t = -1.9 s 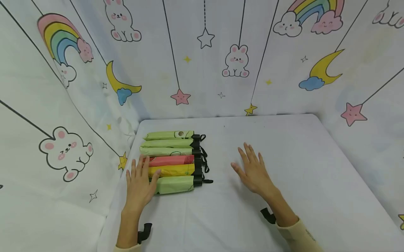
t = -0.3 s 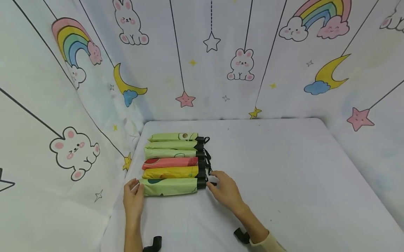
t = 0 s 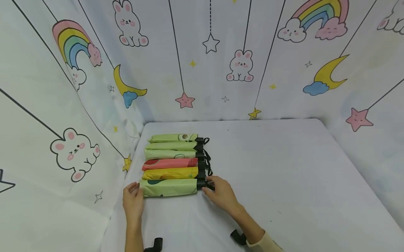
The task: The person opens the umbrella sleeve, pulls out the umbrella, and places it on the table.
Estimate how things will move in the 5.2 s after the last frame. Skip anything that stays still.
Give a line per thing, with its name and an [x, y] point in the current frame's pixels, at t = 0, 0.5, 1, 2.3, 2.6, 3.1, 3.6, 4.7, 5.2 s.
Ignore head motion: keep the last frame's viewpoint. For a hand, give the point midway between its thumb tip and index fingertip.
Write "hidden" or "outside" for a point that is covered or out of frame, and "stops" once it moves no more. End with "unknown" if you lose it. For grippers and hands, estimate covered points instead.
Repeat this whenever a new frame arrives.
black folded umbrella with yellow tip and loose strap: [201, 184] [201, 184] [201, 188] [201, 183] [204, 183] [207, 183] [210, 184] [213, 186] [216, 186]
right hand: [205, 185] [204, 187] [204, 189] [207, 181] [211, 181] [218, 181] [223, 182] [228, 184] [233, 184]

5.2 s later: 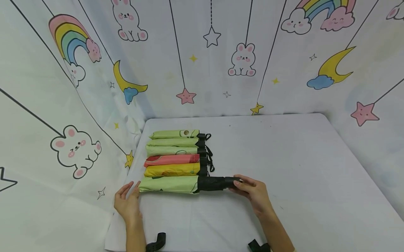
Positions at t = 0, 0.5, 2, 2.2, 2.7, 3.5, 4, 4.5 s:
black folded umbrella with yellow tip and loose strap: [218, 183] [220, 184] [227, 185] [228, 185] [230, 185] [232, 187] [234, 189] [236, 189]
right hand: [235, 181] [239, 181] [252, 183] [254, 183] [259, 184] [267, 188] stops

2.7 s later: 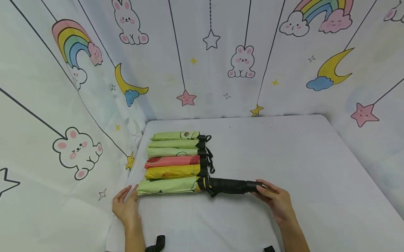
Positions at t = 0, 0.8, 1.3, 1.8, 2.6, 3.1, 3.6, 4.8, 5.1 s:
left hand: [132, 190] [131, 190] [131, 190] [131, 190] [131, 181] [133, 177] [139, 171] [143, 172] [143, 174]
right hand: [259, 185] [267, 188] [266, 189] [266, 186] [250, 172] [226, 167] [211, 168] [204, 176] [204, 178]

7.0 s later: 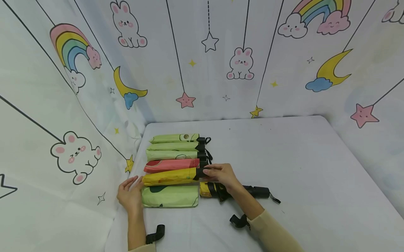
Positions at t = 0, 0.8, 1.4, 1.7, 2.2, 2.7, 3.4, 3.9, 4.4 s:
black folded umbrella with yellow-orange tip: [201, 173] [206, 173] [210, 173] [212, 173] [215, 174] [219, 175] [222, 175] [224, 174] [227, 174]
right hand: [205, 170] [215, 168] [222, 169] [226, 169] [232, 169] [238, 171] [245, 171] [250, 171] [257, 171]

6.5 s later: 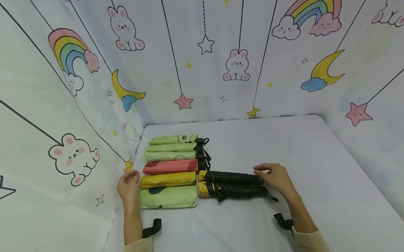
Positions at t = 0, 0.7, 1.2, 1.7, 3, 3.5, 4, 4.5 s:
right hand: [257, 172] [230, 163] [214, 160] [203, 163] [201, 165] [198, 159] [199, 157] [206, 157]

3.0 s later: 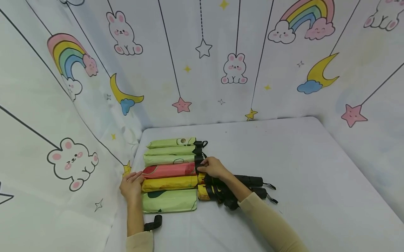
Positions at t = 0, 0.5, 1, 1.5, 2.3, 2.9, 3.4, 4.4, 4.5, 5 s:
black folded umbrella with red tip: [199, 167] [196, 164] [196, 164] [200, 164] [205, 164] [209, 163] [212, 164] [220, 163] [222, 163] [224, 164]
right hand: [200, 167] [197, 162] [198, 160] [204, 160] [216, 158] [224, 158] [230, 158] [245, 158] [246, 158] [250, 161]

